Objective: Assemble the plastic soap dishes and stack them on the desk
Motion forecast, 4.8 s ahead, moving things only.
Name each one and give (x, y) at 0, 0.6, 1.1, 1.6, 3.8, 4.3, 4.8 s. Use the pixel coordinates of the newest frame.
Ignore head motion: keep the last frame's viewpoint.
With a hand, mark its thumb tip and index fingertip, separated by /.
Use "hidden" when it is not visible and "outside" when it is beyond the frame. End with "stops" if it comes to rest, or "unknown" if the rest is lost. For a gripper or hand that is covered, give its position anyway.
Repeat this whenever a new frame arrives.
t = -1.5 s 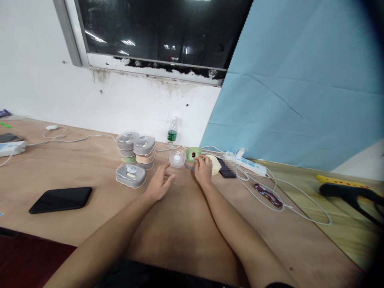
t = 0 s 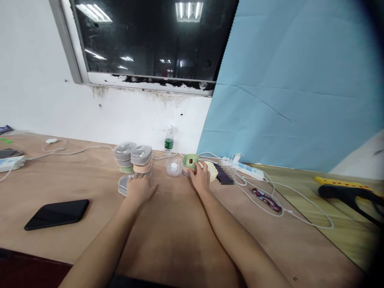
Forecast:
gray soap dish base: (125, 186) (170, 198) (158, 190) hidden (151, 169) (161, 175) (161, 176)
clear soap dish lid: (126, 182) (170, 192) (158, 178) (170, 167) (174, 164) stops
pale yellow drain tray: hidden hidden hidden hidden (168, 168) (204, 155) (207, 167)
left hand: (157, 183)/(148, 182) (178, 208)/(175, 181) (161, 180)/(158, 168) unknown
right hand: (191, 169)/(194, 163) (187, 171)/(186, 165) (179, 177)/(178, 173) (168, 188)/(163, 181) (175, 183)/(173, 185) (208, 160)/(207, 161) (208, 171)/(208, 171)

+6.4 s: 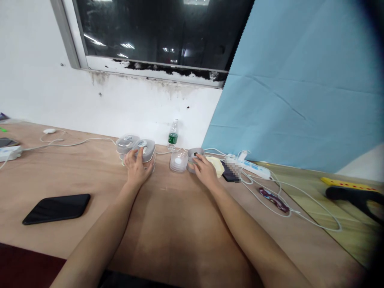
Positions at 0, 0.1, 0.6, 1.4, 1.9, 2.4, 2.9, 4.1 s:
gray soap dish base: (145, 152) (145, 154) (156, 163) (175, 187) (172, 190) (172, 190) (172, 183) (165, 165)
clear soap dish lid: (143, 146) (143, 149) (154, 154) (174, 179) (173, 172) (164, 159) (178, 159) (179, 159)
left hand: (153, 162)/(144, 149) (153, 161)/(141, 150) (159, 171)/(148, 160) (173, 191)/(173, 174) (167, 176)/(167, 170) (154, 163)/(160, 156) (178, 189)/(173, 176) unknown
right hand: (196, 165)/(192, 159) (195, 165)/(192, 158) (184, 180)/(185, 166) (182, 186)/(181, 170) (182, 190)/(185, 166) (166, 184)/(163, 175) (186, 167)/(182, 162) (176, 184)/(172, 179)

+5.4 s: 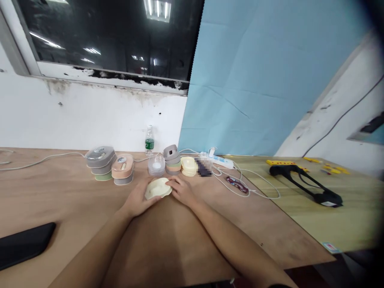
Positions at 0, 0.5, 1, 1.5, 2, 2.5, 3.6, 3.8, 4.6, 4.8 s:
pale yellow drain tray: (158, 189) (196, 161) (190, 163) stops
peach soap dish base: (122, 168) (122, 168) (126, 165) (124, 169) (133, 169) (160, 193) (164, 202) (164, 200) (161, 198) (158, 199)
clear soap dish lid: (122, 162) (122, 162) (125, 161) (123, 164) (132, 163) (161, 184) (163, 193) (162, 191) (159, 183) (156, 184)
left hand: (158, 196)/(155, 177) (146, 182)/(142, 172) (135, 177)/(130, 165) (132, 176)/(121, 167) (137, 177)/(127, 165) (156, 200)/(157, 181) (158, 205)/(159, 189) (157, 203)/(158, 188) (153, 194)/(151, 183) (145, 190)/(146, 180)
right hand: (172, 187)/(166, 183) (200, 165)/(202, 163) (194, 167)/(200, 162) (194, 167)/(199, 165) (196, 167)/(199, 164) (170, 195)/(169, 180) (160, 172)/(158, 168) (165, 174)/(164, 167) (171, 192)/(170, 181) (169, 190)/(169, 184)

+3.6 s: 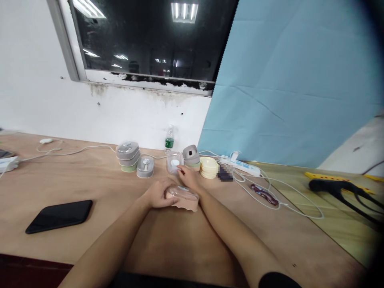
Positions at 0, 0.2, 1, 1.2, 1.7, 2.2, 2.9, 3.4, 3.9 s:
peach soap dish base: (184, 199) (183, 197) (179, 195) (177, 195) (177, 195) (180, 195) (181, 195) (180, 195) (170, 177)
clear soap dish lid: (183, 190) (182, 188) (179, 183) (176, 183) (172, 185) (175, 160) stops
left hand: (177, 201)/(179, 187) (176, 199)/(177, 185) (172, 190)/(171, 180) (165, 185)/(166, 176) (160, 173)/(162, 172) (176, 203)/(175, 184) (179, 210)/(179, 188) (178, 210)/(177, 187) (167, 182)/(163, 175)
right hand: (178, 171)/(176, 167) (184, 173)/(183, 166) (190, 191)/(188, 180) (188, 189)/(188, 183) (184, 199)/(181, 186) (179, 167)/(178, 166) (184, 173)/(182, 163) (184, 177)/(181, 165) (184, 180)/(182, 168)

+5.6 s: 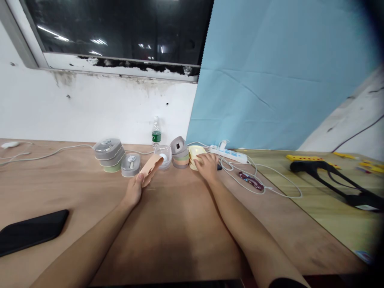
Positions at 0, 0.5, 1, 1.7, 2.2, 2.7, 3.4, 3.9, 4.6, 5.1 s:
peach soap dish base: (151, 168) (148, 166) (149, 167) (176, 142) stops
gray soap dish base: (131, 167) (131, 167) (131, 167) (131, 167) (131, 167) (132, 168) (142, 177) stops
clear soap dish lid: (131, 161) (131, 161) (131, 161) (131, 161) (131, 161) (132, 161) (143, 171) (143, 164) (163, 150) (161, 156)
left hand: (144, 172)/(151, 170) (146, 173)/(149, 168) (144, 174)/(151, 169) (159, 189)/(160, 177) (145, 176)/(144, 168) (141, 175)/(135, 167) (150, 183)/(141, 169) (145, 175)/(135, 159) (153, 181)/(146, 166) (151, 185)/(143, 172)
right hand: (196, 160)/(197, 157) (179, 172)/(179, 166) (162, 185)/(154, 181) (178, 151)/(175, 149) (175, 149)/(176, 149) (171, 165)/(169, 165) (163, 182)/(160, 180) (156, 186)/(153, 177) (168, 164)/(161, 158) (167, 164)/(163, 156)

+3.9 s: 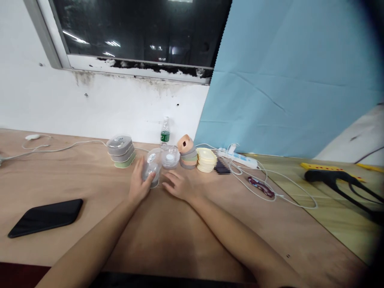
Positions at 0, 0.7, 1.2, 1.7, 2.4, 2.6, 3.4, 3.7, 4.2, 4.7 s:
gray soap dish base: (152, 172) (154, 173) (151, 173) (152, 165) (144, 159) (145, 159) (152, 162) stops
clear soap dish lid: (154, 162) (173, 149) (170, 155) stops
pale yellow drain tray: hidden hidden hidden hidden (168, 152) (204, 130) (206, 152) stops
left hand: (155, 172)/(146, 156) (162, 179)/(155, 164) (159, 183)/(151, 170) (154, 171)/(150, 159) (144, 171)/(144, 157) (144, 171)/(146, 159) (150, 173)/(149, 159) (150, 173)/(149, 159) (152, 174)/(151, 160) (153, 177)/(153, 161)
right hand: (165, 184)/(161, 175) (177, 164)/(171, 157) (175, 163)/(172, 156) (161, 183)/(160, 173) (177, 169)/(175, 167) (206, 148)/(203, 147) (217, 156)/(211, 156) (212, 156)/(208, 155) (182, 157)/(178, 150) (156, 190)/(153, 182)

